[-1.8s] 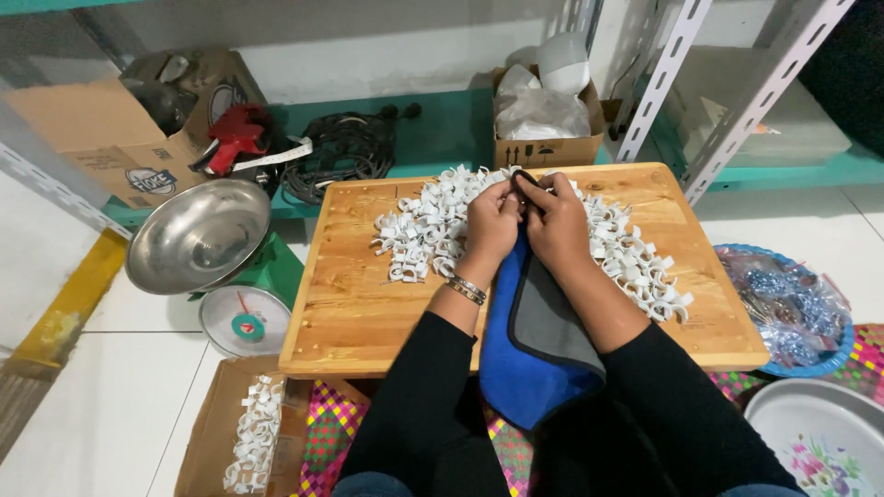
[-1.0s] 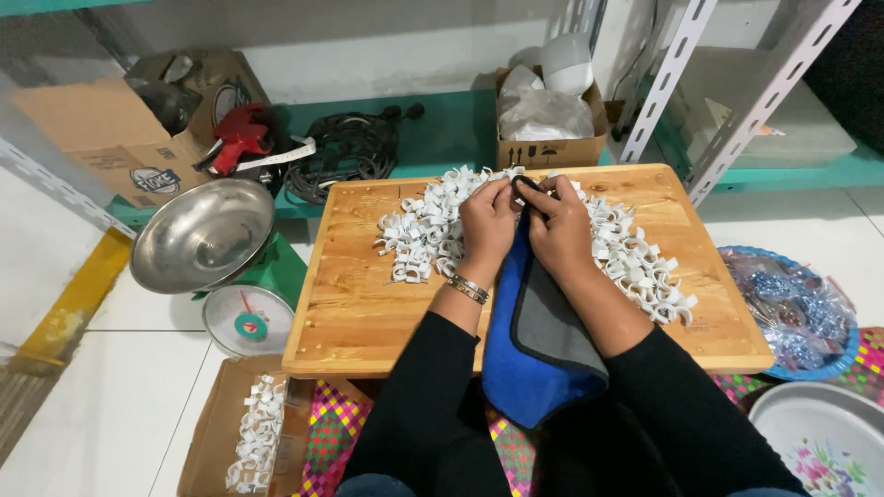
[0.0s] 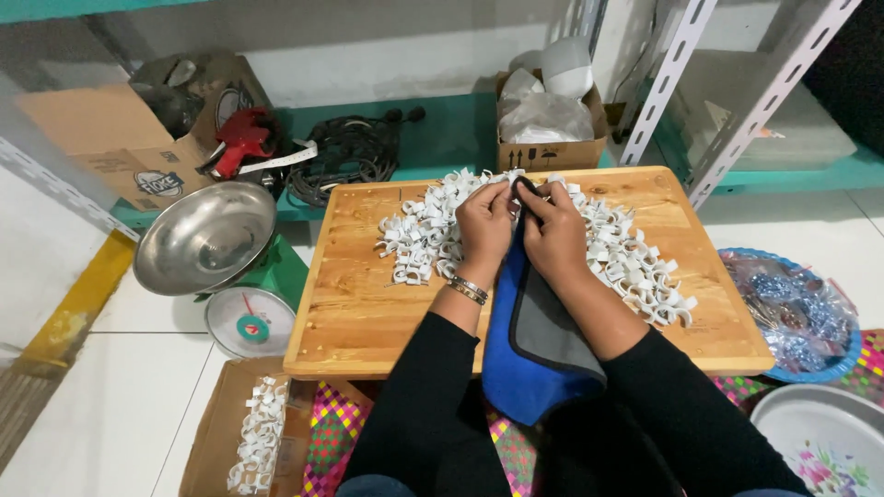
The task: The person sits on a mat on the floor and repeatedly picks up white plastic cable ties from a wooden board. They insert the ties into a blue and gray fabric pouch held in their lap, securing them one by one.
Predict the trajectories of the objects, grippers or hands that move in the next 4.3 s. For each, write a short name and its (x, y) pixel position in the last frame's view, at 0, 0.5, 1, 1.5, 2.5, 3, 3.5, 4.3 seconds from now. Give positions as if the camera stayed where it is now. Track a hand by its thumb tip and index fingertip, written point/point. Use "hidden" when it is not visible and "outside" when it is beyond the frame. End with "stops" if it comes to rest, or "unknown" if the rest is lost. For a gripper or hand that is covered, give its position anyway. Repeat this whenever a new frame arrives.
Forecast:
left hand: (505, 188)/(513, 184) (515, 191)/(524, 193) (502, 180)/(517, 193) (509, 184)/(522, 196) (524, 195)/(524, 178) stops

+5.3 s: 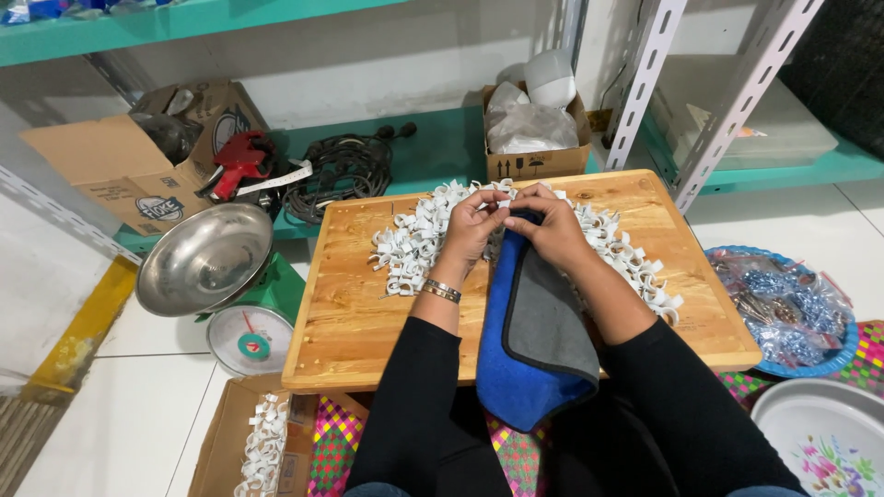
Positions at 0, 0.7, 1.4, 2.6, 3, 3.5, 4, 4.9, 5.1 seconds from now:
blue and gray cloth: (533, 334) (533, 334) (536, 335) (406, 413) (335, 481) (354, 463) (502, 358) (531, 338) (533, 342)
white plastic cable clip: (504, 203) (508, 201) (498, 197) (340, 358) (242, 454) hidden hidden hidden hidden
left hand: (511, 208)/(507, 192) (513, 205)/(510, 190) (492, 191)/(489, 189) (349, 361)/(338, 352) (240, 468)/(235, 462) (304, 418)/(307, 399) (457, 279)/(466, 266) (485, 223)/(493, 215) (470, 228)/(479, 217)
right hand: (503, 225)/(504, 209) (507, 222)/(512, 208) (510, 211)/(503, 198) (353, 375)/(340, 366) (268, 454)/(253, 455) (303, 420)/(291, 414) (478, 271)/(469, 263) (512, 221)/(508, 210) (500, 234)/(493, 225)

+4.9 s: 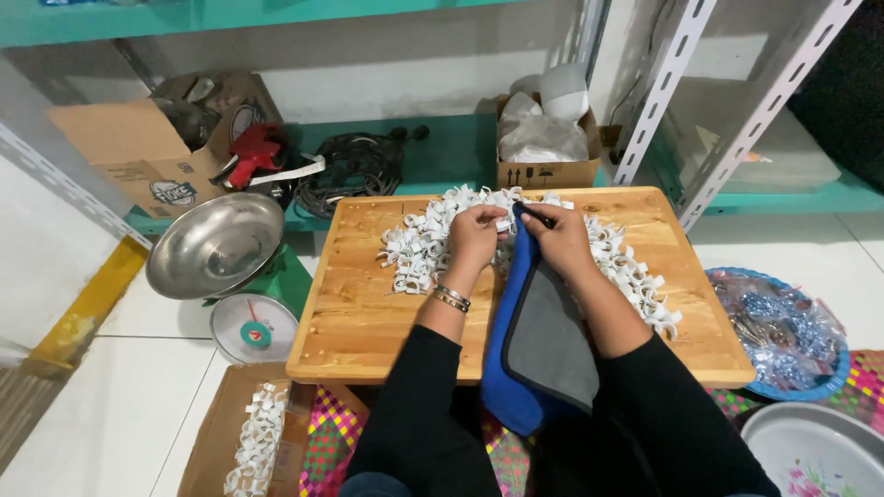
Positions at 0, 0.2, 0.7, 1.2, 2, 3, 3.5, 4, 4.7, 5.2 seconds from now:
left hand: (496, 220)/(505, 213) (482, 224)/(491, 214) (494, 224)/(502, 213) (495, 218)/(498, 207) (490, 215)/(490, 205) (515, 224)/(513, 211) (509, 223)/(507, 211) (513, 218)/(518, 217) stops
right hand: (524, 219)/(520, 209) (512, 231)/(505, 221) (515, 227)/(506, 216) (515, 225)/(506, 214) (515, 230)/(498, 221) (511, 222)/(516, 209) (514, 221)/(512, 209) (517, 217)/(515, 205) (515, 220)/(513, 202) (531, 208)/(534, 198)

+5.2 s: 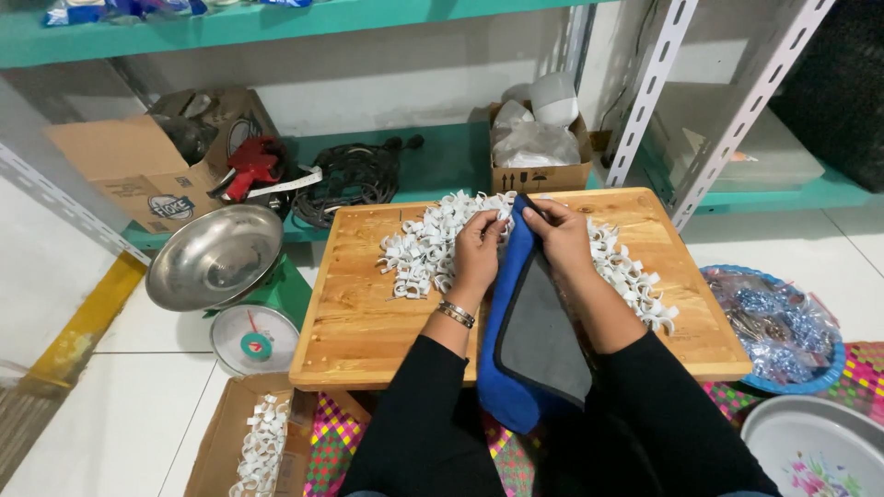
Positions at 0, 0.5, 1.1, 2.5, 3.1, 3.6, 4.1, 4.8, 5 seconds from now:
blue and gray cloth: (529, 331) (530, 329) (527, 329) (528, 326) (529, 328) (530, 332) (534, 340) (366, 462) outside
white plastic cable clip: (504, 217) (509, 221) (506, 220) (512, 219) (509, 222) (502, 220) (498, 229) (288, 411) (240, 457)
left hand: (502, 219)/(506, 218) (509, 222)/(517, 222) (506, 223)/(515, 222) (515, 220)/(521, 220) (514, 223)/(515, 231) (505, 217)/(505, 224) (504, 235)/(497, 233) (298, 417)/(288, 408) (250, 459)/(240, 454)
right hand: (522, 211)/(525, 202) (528, 208)/(524, 225) (518, 209)/(515, 222) (525, 203)/(522, 219) (521, 207)/(517, 231) (508, 220)/(504, 214) (509, 231)/(506, 226) (295, 410)/(286, 407) (245, 457)/(244, 453)

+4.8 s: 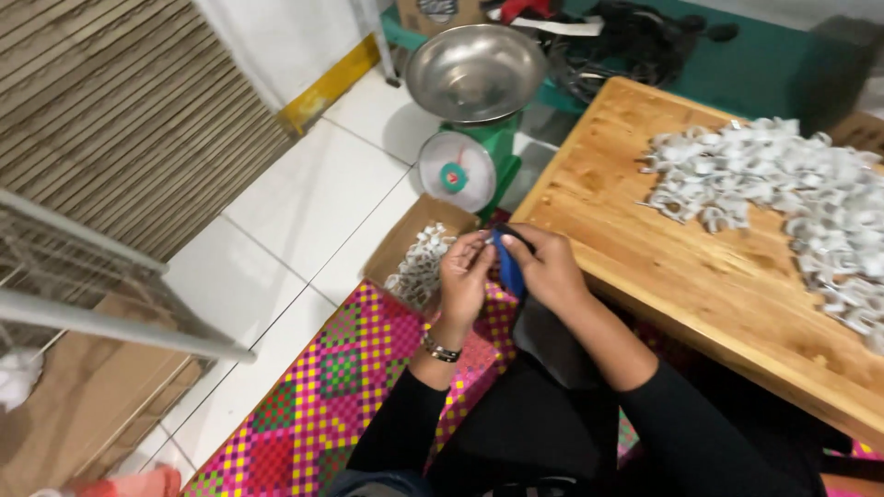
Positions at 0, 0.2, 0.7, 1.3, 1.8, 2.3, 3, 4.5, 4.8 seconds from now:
blue and gray cloth: (541, 320) (490, 326) (491, 333) (733, 321) (762, 324) (772, 324) (772, 324) (806, 319) (800, 318)
white plastic cable clip: (490, 237) (430, 249) hidden hidden hidden hidden hidden hidden hidden
white plastic cable clip: hidden hidden hidden hidden hidden (795, 176) (804, 186) (831, 163) (841, 166)
left hand: (496, 247)/(490, 235) (437, 255)/(431, 246) (441, 257)/(444, 245) (778, 209)/(810, 189) (788, 193)/(779, 188) (792, 190)/(808, 173) (796, 179)/(806, 169) (826, 186)/(824, 161) (832, 182)/(830, 152)
right hand: (506, 241)/(498, 234) (443, 252)/(439, 248) (450, 257)/(445, 250) (800, 213)/(789, 198) (837, 188)/(834, 179) (861, 182)/(851, 175) (865, 183)/(857, 182) outside/(852, 180) (865, 166)/(847, 168)

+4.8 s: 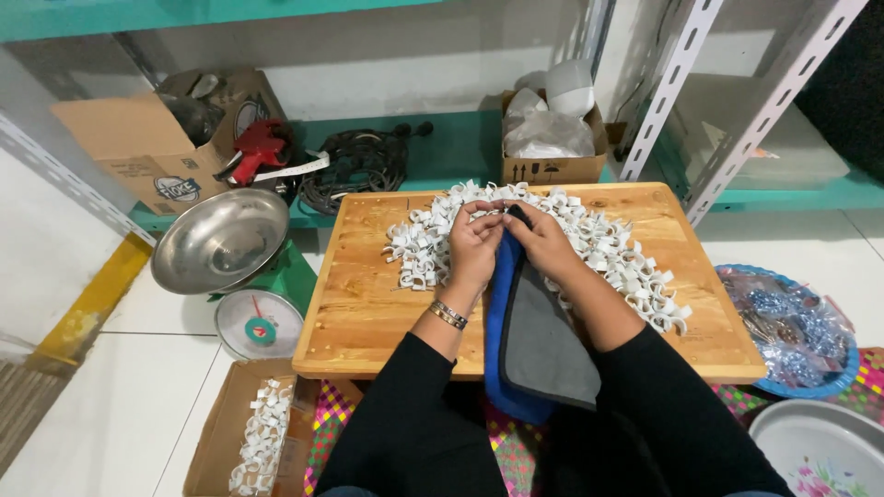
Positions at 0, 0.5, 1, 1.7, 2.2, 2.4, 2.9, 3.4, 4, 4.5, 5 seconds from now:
white plastic cable clip: (500, 213) (503, 213) (502, 214) (497, 215) (499, 213) (504, 214) (510, 222) (490, 225) (490, 227) (492, 228) (494, 222)
left hand: (503, 224)/(489, 207) (506, 228)/(499, 210) (502, 226)/(495, 203) (491, 220)/(490, 206) (490, 209)/(490, 200) (500, 217)/(484, 199) (505, 218)/(500, 216) (483, 213)/(475, 210) (483, 210)/(476, 209) (481, 213)/(477, 209) (492, 214)/(479, 212)
right hand: (497, 217)/(493, 220) (509, 198)/(509, 223) (496, 216)/(502, 225) (500, 216)/(497, 221) (508, 212)/(501, 226) (517, 202)/(502, 218) (513, 198)/(505, 214) (507, 214)/(494, 204) (501, 234)/(500, 218) stops

